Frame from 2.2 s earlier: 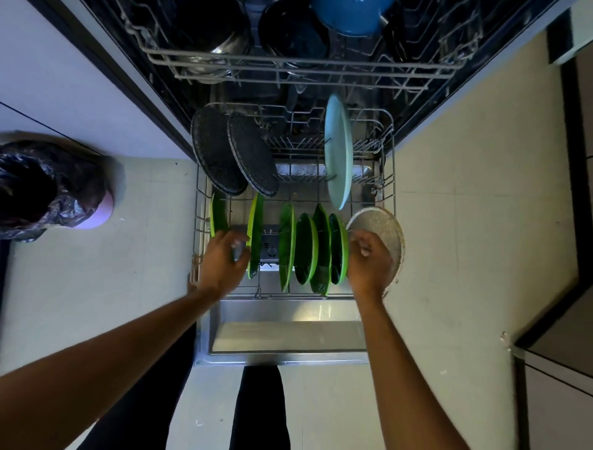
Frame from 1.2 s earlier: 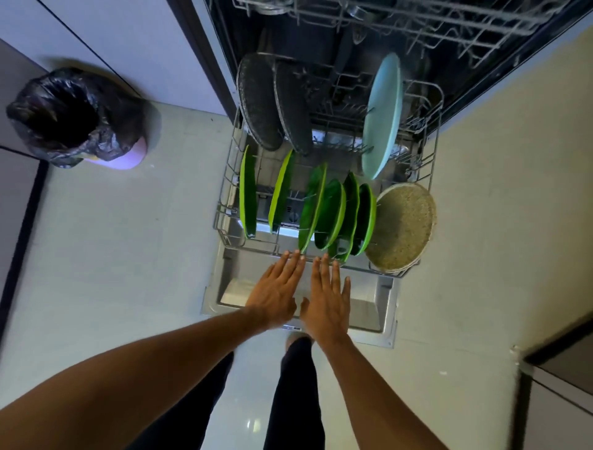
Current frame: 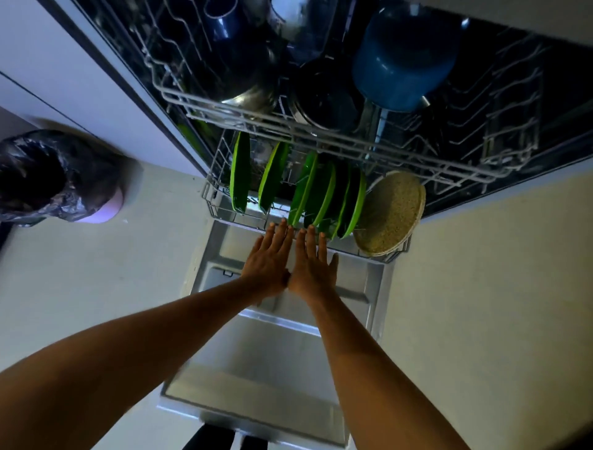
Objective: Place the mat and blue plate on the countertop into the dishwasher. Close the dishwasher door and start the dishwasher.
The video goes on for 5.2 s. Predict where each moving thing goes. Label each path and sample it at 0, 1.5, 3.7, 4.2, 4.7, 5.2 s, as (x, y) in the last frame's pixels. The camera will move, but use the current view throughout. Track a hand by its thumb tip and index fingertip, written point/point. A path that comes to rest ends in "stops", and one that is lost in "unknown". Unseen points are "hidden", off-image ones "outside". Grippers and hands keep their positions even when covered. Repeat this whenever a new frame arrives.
silver dishwasher door: (278, 339) (278, 339) (256, 398) (280, 320) (327, 186) (324, 167)
left hand: (292, 270)/(290, 225) (288, 278)/(292, 248) outside outside/(224, 364) (286, 178)/outside (315, 50)/outside
right hand: (284, 271)/(303, 229) (305, 278)/(308, 255) outside (251, 434)/(326, 373) (282, 132)/outside (339, 45)/outside

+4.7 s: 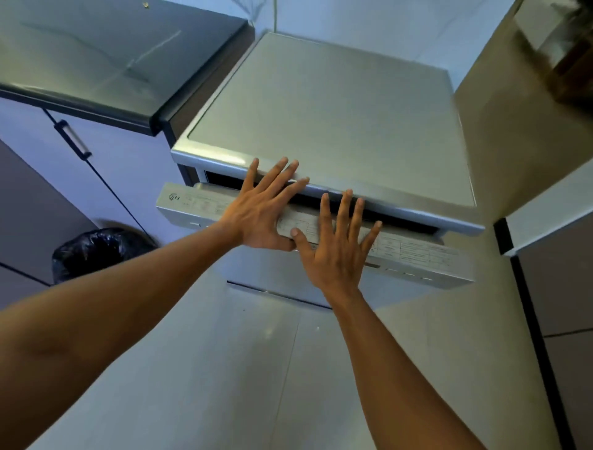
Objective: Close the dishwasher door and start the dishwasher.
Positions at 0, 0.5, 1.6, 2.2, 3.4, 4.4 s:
silver dishwasher door: (310, 255) (308, 241) (313, 242) (288, 249) stops
left hand: (301, 241)/(303, 176) (308, 212)/(308, 170) (308, 192)/(308, 171) (266, 159)/(264, 151) (254, 41)/(229, 22) (255, 51)/(232, 22)
right hand: (300, 230)/(332, 197) (314, 210)/(329, 180) (331, 205)/(330, 179) (306, 184)/(315, 168) outside outside

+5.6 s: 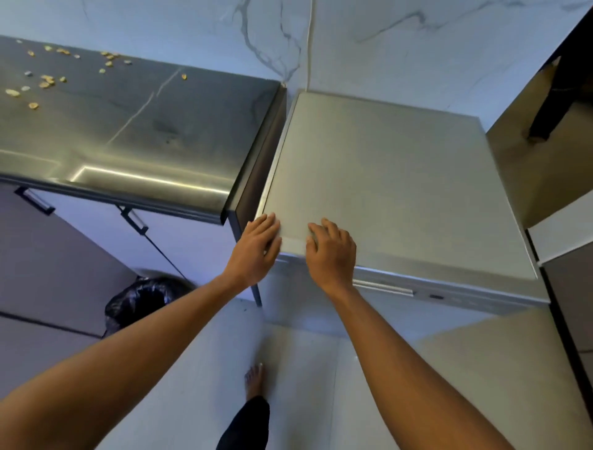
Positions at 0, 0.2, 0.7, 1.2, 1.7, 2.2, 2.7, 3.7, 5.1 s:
left hand: (279, 238)/(278, 223) (279, 244)/(277, 224) (278, 242)/(279, 226) (270, 240)/(269, 247) (277, 235)/(269, 239) (274, 228)/(267, 244) (273, 230)/(267, 245) (271, 232)/(267, 243) (272, 234)/(268, 248)
right hand: (312, 241)/(313, 231) (313, 248)/(312, 237) (316, 241)/(313, 231) (317, 248)/(315, 243) (288, 245)/(307, 240) (287, 265)/(303, 244) (281, 280)/(284, 264) (279, 282)/(284, 266) (283, 284)/(283, 271)

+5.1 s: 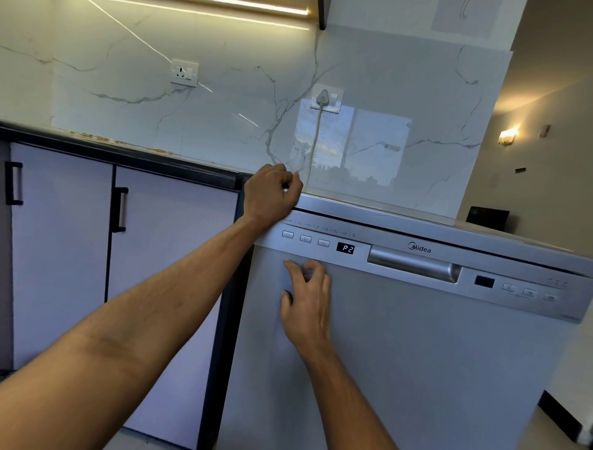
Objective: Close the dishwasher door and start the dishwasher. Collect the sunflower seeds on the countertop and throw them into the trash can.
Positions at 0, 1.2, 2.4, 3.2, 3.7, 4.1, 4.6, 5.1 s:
left hand: (294, 175)/(285, 195) (292, 175)/(284, 196) (299, 181)/(290, 186) (237, 152)/(230, 154) (86, 132)/(79, 133) (79, 127)/(64, 130) (117, 134)/(101, 127) (116, 138)/(116, 139)
right hand: (283, 294)/(288, 262) (382, 218)/(395, 211) (385, 207)/(388, 218) (299, 162)/(296, 162) (173, 156)/(173, 158) (115, 140)/(121, 144) (116, 138)/(126, 143) (116, 137)/(126, 140)

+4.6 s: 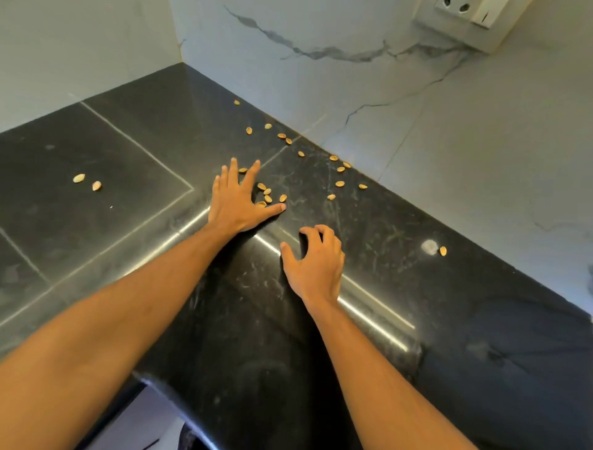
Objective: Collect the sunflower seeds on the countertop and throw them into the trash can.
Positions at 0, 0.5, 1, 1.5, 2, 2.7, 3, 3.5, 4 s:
bunch of sunflower seeds: (285, 167) (286, 176) (286, 192) (273, 206) (274, 200) (279, 200) (277, 200) (249, 202) (235, 217)
left hand: (284, 205)/(257, 163) (283, 206)/(282, 206) (285, 207)/(287, 203) (284, 201)/(280, 195) (286, 197)/(266, 170) (289, 200)/(291, 191) (283, 199)/(288, 198) (225, 196)/(228, 183) (103, 174)/(82, 158)
right hand: (286, 244)/(300, 233) (287, 246)/(300, 232) (333, 204)/(359, 187) (299, 165)/(316, 146) (299, 164)/(293, 154) (236, 129)/(239, 110) (257, 150)/(252, 147) (235, 196)/(243, 183) (223, 202)/(229, 189)

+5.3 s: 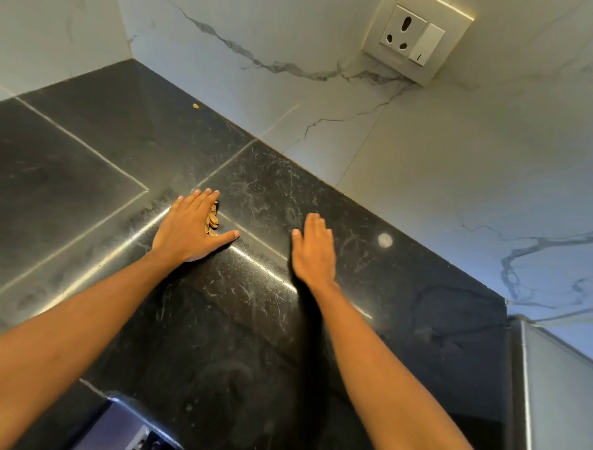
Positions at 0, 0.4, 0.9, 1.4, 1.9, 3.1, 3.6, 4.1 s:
bunch of sunflower seeds: (212, 219) (202, 218) (202, 218) (202, 218) (192, 230) hidden (193, 239) (255, 230)
left hand: (238, 232)/(216, 190) (181, 188)/(161, 171) (138, 175)/(115, 157) (145, 175)/(124, 157) (136, 194)/(135, 191) (150, 220)/(151, 208) (160, 224)/(157, 205) (206, 242)/(207, 222)
right hand: (299, 229)/(312, 216) (238, 191)/(237, 180) (194, 132)/(194, 112) (194, 150)/(191, 145) (172, 233)/(179, 216) (179, 220)/(191, 230) (189, 207)/(205, 228) (253, 204)/(250, 216)

